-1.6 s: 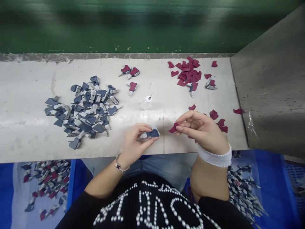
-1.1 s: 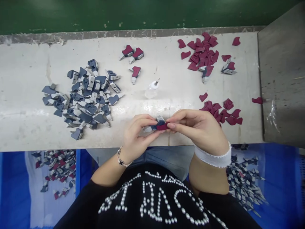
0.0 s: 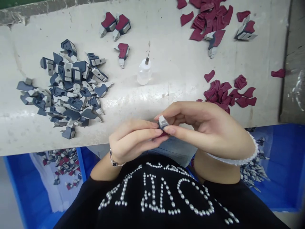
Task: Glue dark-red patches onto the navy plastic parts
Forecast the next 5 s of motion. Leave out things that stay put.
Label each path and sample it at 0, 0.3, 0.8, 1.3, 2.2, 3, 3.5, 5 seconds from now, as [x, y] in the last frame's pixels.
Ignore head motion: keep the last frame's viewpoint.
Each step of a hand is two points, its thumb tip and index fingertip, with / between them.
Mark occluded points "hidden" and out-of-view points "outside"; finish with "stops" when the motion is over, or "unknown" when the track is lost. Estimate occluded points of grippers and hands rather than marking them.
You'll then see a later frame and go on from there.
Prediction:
navy and grey plastic part: [162, 124] [160, 127] [159, 135] [144, 121] [134, 148] [74, 228] [110, 29] [121, 31]
dark-red patch: [164, 134] [159, 134] [152, 131] [145, 127] hidden hidden hidden [123, 27]
left hand: [167, 136]/[164, 134] [164, 142]/[159, 135] [169, 142]/[162, 140] [157, 134]/[150, 127] [149, 158]/[143, 140] unknown
right hand: [161, 128]/[162, 133] [159, 135]/[148, 127] [169, 136]/[151, 131] [179, 137]/[159, 110] unknown

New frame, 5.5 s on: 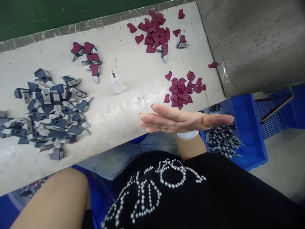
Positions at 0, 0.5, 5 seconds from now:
right hand: [232, 119]/[132, 112] [236, 141]/[140, 139] unknown

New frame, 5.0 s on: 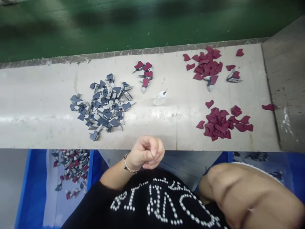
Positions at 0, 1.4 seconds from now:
left hand: [153, 154]/[153, 157] [172, 151]/[176, 132]

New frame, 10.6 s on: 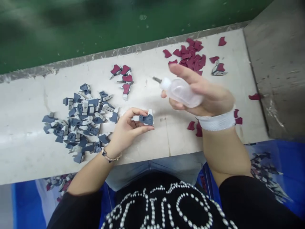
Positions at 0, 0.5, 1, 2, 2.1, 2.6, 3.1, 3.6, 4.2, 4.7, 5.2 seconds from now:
clear glue bottle with needle tip: [182, 92] [161, 102] stops
navy and grey plastic part: [145, 119] [150, 133] [152, 144] [151, 140] [152, 140] [152, 141] [153, 141] [153, 143] [153, 140] [156, 141] [160, 149]
dark-red patch: [191, 126] [191, 126] [189, 128] [182, 128] [190, 113] hidden hidden hidden hidden hidden hidden
dark-red patch: [198, 101] [198, 101] [198, 101] [198, 101] [198, 101] [207, 101] [201, 106] [195, 112] [158, 146] [157, 146] [162, 156]
left hand: [157, 129]/[145, 118] [158, 144]/[147, 132] [157, 151]/[149, 143] [155, 145]/[149, 139] [155, 145]/[149, 139] [156, 145]/[150, 139] [157, 146]/[151, 140] [158, 148]/[151, 142] [156, 145]/[153, 140] [161, 151]/[157, 147] [163, 160]/[159, 157]
right hand: [190, 80]/[159, 72] [160, 116]/[157, 97] [185, 128]/[191, 128] [183, 128]/[185, 131] [188, 115]/[189, 117] [197, 107]/[197, 105] [191, 113]/[180, 107] [189, 112]/[191, 114] [159, 145]/[165, 145] [156, 146]/[164, 142] [161, 149]/[157, 152]

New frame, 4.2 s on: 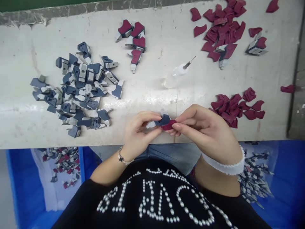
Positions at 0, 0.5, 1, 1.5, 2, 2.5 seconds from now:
navy and grey plastic part: [161, 120] [167, 120] [171, 129] [168, 140] [167, 148] [163, 144]
dark-red patch: [168, 125] [167, 126] [172, 137] [169, 146] [167, 148] [165, 150]
left hand: [164, 127]/[162, 120] [170, 133]/[167, 126] [172, 143]/[169, 138] [175, 151]/[171, 140] [177, 153]/[167, 149] [173, 154]/[167, 146]
right hand: [171, 124]/[176, 126] [168, 124]/[176, 122] [173, 128]/[167, 132] [172, 145]/[160, 133] [174, 150]/[157, 141] [170, 150]/[156, 138]

